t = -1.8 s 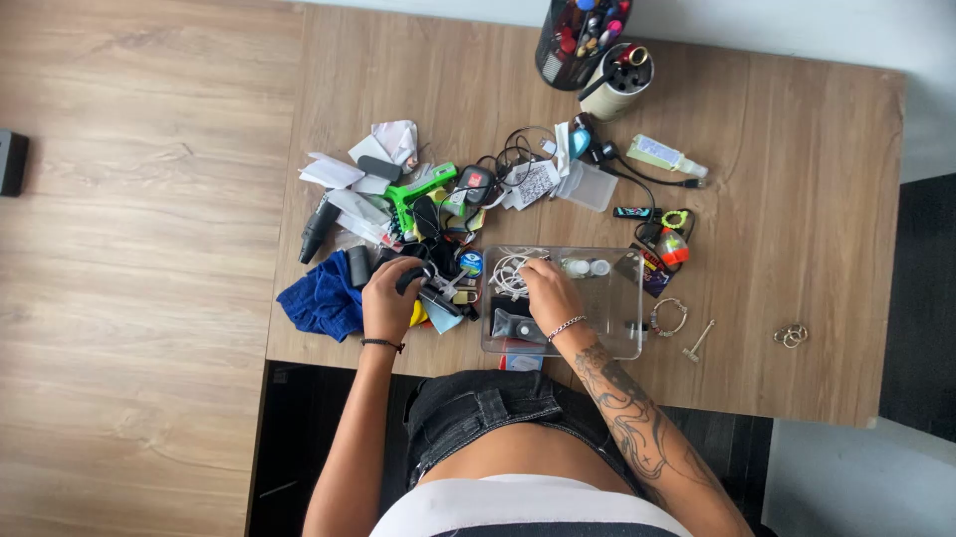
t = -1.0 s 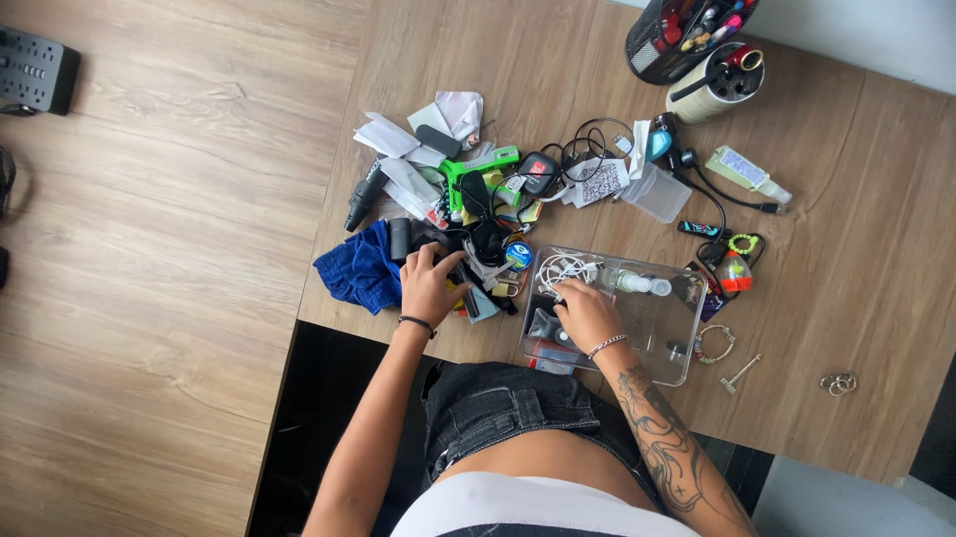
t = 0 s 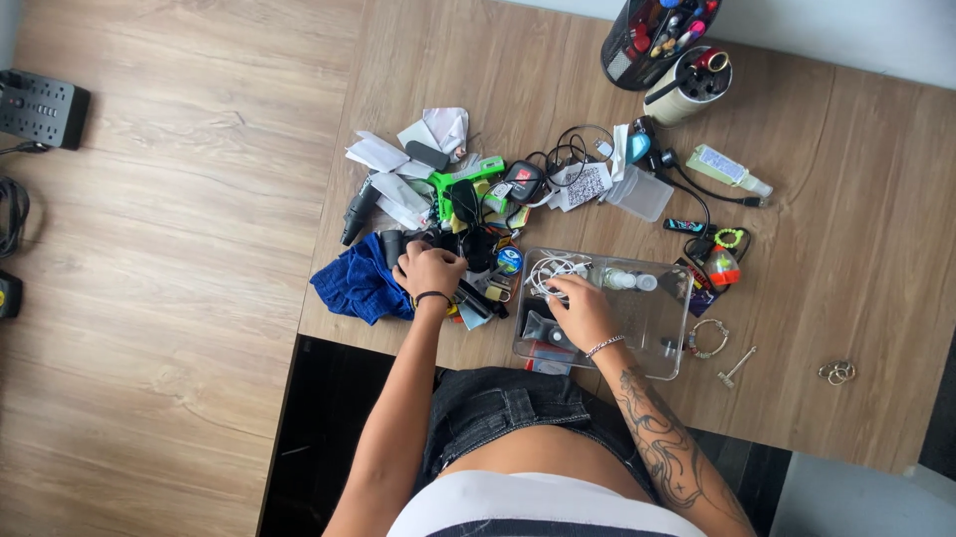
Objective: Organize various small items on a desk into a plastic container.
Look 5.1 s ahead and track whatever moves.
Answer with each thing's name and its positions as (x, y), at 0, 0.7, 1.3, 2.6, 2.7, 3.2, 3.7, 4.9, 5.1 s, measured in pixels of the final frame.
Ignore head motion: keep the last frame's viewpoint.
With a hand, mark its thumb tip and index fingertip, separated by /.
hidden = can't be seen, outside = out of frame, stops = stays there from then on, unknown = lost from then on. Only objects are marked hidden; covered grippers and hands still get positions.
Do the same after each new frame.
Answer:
small white coiled cable: hidden (501, 275) (556, 249) (556, 279) (556, 279) (562, 283) hidden hidden hidden
dark beaded bracelet: hidden hidden hidden hidden hidden hidden (496, 221) (571, 258) (546, 255)
left hand: (461, 262)/(455, 261) (492, 292)/(492, 282) (487, 279)/(490, 278) (444, 247)/(453, 234) (464, 227)/(475, 219) (459, 212)/(464, 208) (498, 225)/(512, 217) (551, 267)/(569, 253) (535, 250)/(551, 240)
right hand: (550, 298)/(549, 282) (503, 286)/(499, 270) (561, 258)/(560, 247) (560, 287)/(554, 269) (559, 287)/(553, 269) (567, 288)/(560, 268) (506, 240)/(491, 223) (618, 272)/(600, 276) (583, 275)/(572, 263)

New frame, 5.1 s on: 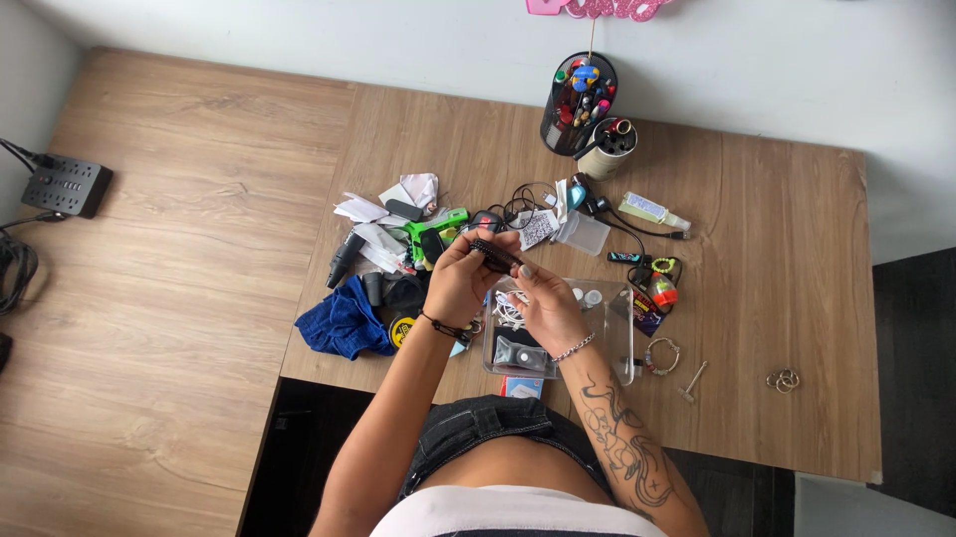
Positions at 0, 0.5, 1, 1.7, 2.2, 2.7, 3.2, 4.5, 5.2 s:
dark beaded bracelet: (494, 254) (482, 269) hidden hidden hidden (364, 311) (307, 309) (400, 332) (385, 319)
black drawstring pouch: (403, 295) (403, 295) (403, 295) (403, 295) (403, 295) (403, 295) (390, 289) (411, 306) (417, 313)
left hand: (484, 245)/(495, 235) (476, 250)/(488, 238) (514, 279)/(530, 254) (529, 316)/(529, 277) (477, 319)/(485, 298) (345, 290)/(359, 304) (290, 282)/(304, 292) (418, 328)/(416, 317) (407, 317)/(404, 319)
right hand: (527, 272)/(519, 265) (528, 266)/(494, 269) (537, 263)/(517, 261) (512, 270)/(496, 272) (503, 262)/(431, 275) (428, 277)/(394, 298) (388, 304)/(397, 290) (422, 319)/(425, 321) (434, 328)/(436, 323)

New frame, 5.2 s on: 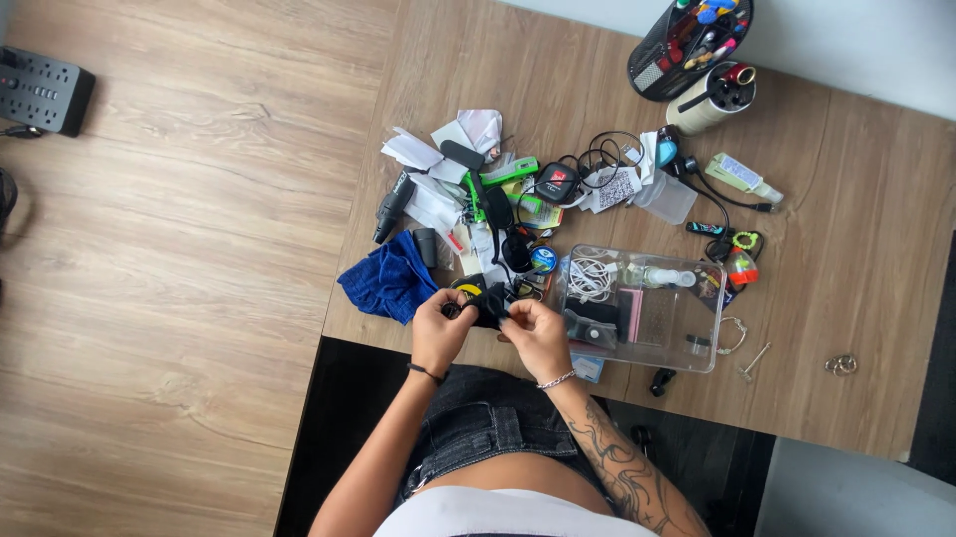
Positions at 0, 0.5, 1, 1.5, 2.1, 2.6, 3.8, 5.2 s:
black drawstring pouch: (487, 304) (496, 322) (497, 339) (503, 341) (493, 323) (491, 321) (493, 333) (460, 326)
left hand: (478, 310)/(472, 310) (470, 306)/(462, 289) (500, 324)/(507, 311) (484, 348)/(478, 348) (476, 336)/(472, 298) (458, 302)/(461, 285) (474, 339)/(471, 329) (418, 335)/(410, 331)
right hand: (503, 320)/(505, 314) (515, 322)/(527, 321) (513, 328)/(512, 319) (508, 334)/(518, 331) (516, 331)/(525, 323) (513, 332)/(514, 296) (515, 336)/(506, 325) (536, 308)/(529, 306)

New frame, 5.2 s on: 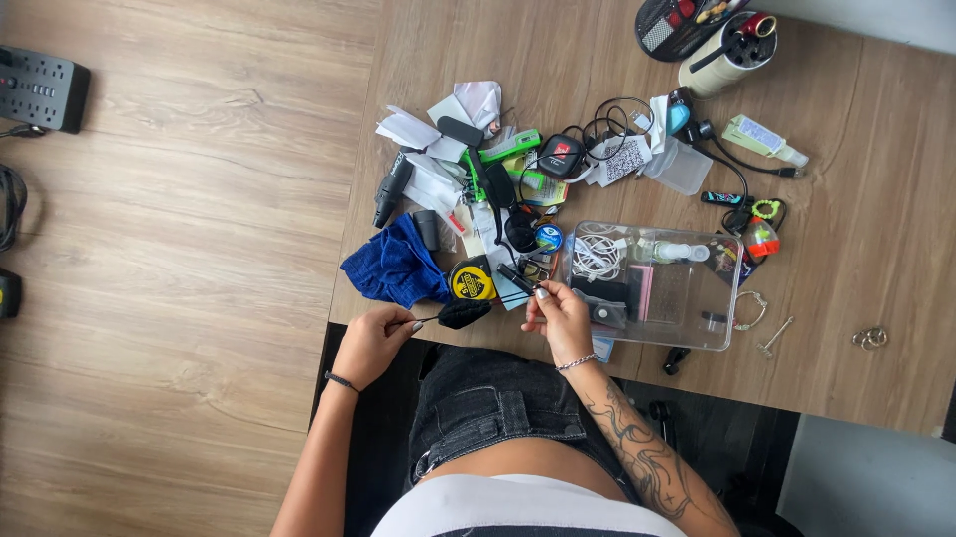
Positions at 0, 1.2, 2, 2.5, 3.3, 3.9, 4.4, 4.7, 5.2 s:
black drawstring pouch: (463, 312) (403, 218) (404, 236) (395, 242) (408, 258) (422, 253) (420, 216) stops
white paper receipts: (490, 234) (481, 217) (476, 225) (474, 232) (516, 223) (536, 213) (520, 227) (523, 218) (508, 189)
folded white paper: (433, 183) (433, 183) (433, 183) (433, 183) (433, 183) (433, 183) (433, 183) (438, 189) (465, 196)
left hand: (419, 323)/(411, 319) (366, 199)/(362, 198) (372, 239)/(364, 245) (392, 242)/(380, 218) (392, 241)/(391, 226) (412, 235)/(395, 208) (474, 234)/(478, 230) (439, 208)/(443, 177) (459, 175)/(457, 161)
right hand: (540, 291)/(533, 290) (489, 252)/(484, 244) (482, 244)/(494, 218) (480, 261)/(494, 223) (516, 244)/(511, 236) (539, 233)/(534, 226) (529, 233)/(530, 227) (527, 224)/(527, 221) (528, 212)/(522, 209)

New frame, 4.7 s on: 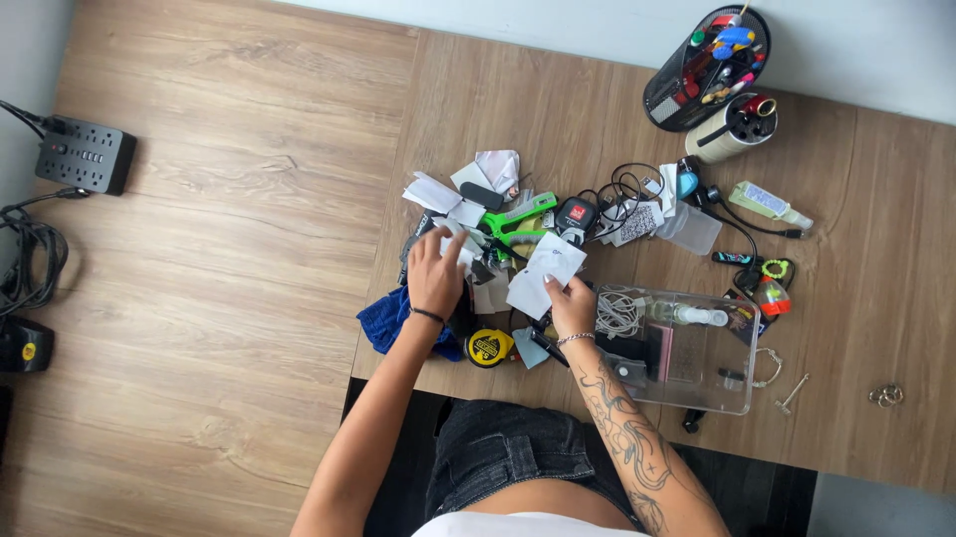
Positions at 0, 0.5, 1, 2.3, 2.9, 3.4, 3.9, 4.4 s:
white paper receipts: (545, 274) (531, 251) (515, 275) (517, 285) (516, 328) (537, 302) (520, 281) (548, 273)
folded white paper: (460, 243) (489, 251) (515, 281) hidden hidden hidden hidden hidden
folded white paper slip: (432, 194) (432, 194) (432, 194) (524, 254) hidden hidden hidden hidden
small printed leaflet: hidden hidden (468, 208) (468, 208) (468, 208) (461, 242) (528, 298) (540, 292)
left hand: (463, 265)/(467, 236) (485, 239)/(483, 225) (514, 275)/(513, 265) (514, 281)/(518, 269) (512, 270)/(502, 266) (441, 251)/(439, 248) (516, 286)/(511, 259) (532, 297)/(519, 251)
right hand: (547, 278)/(547, 274) (548, 266)/(542, 262) (562, 280)/(521, 270) (545, 279)/(528, 273) (522, 324)/(518, 317) (548, 305)/(550, 293) (539, 279)/(525, 271) (553, 274)/(547, 266)

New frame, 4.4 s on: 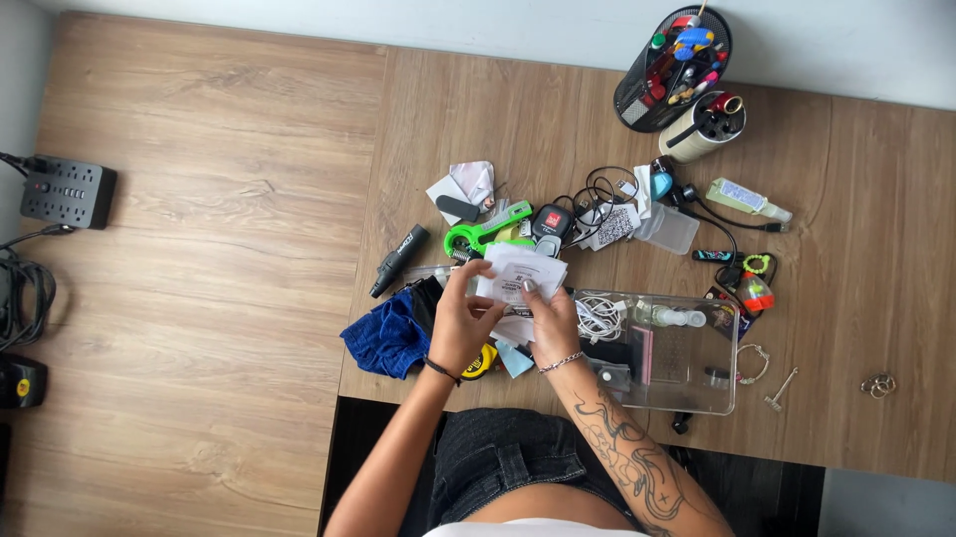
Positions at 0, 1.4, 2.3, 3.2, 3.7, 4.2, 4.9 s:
white paper receipts: (521, 283) (520, 301) (734, 451) (599, 361) (545, 343) (535, 314) (534, 319)
small printed leaflet: (508, 306) (404, 260) (731, 331) (835, 376) stops
crumpled pink-white packet: (472, 180) (472, 180) (472, 180) (472, 180) (471, 195) (411, 151) (411, 151)
white rectangular card: (445, 192) (445, 192) (445, 192) (445, 192) (445, 192) (445, 192) (396, 201)
dark gray oblong case: (457, 207) (457, 207) (457, 207) (457, 207) (457, 207) (457, 207) (428, 213)
left hand: (504, 310)/(488, 265) (377, 259)/(392, 250) (781, 345)/(804, 328) (483, 260)/(484, 248) (465, 202)/(478, 172) (405, 195)/(402, 163) (402, 205)/(404, 196)
right hand: (527, 284)/(522, 275) (545, 287)/(529, 288) (762, 459)/(745, 442) (617, 365)/(609, 346) (560, 345)/(555, 331) (548, 315)/(543, 304) (550, 320)/(544, 309)

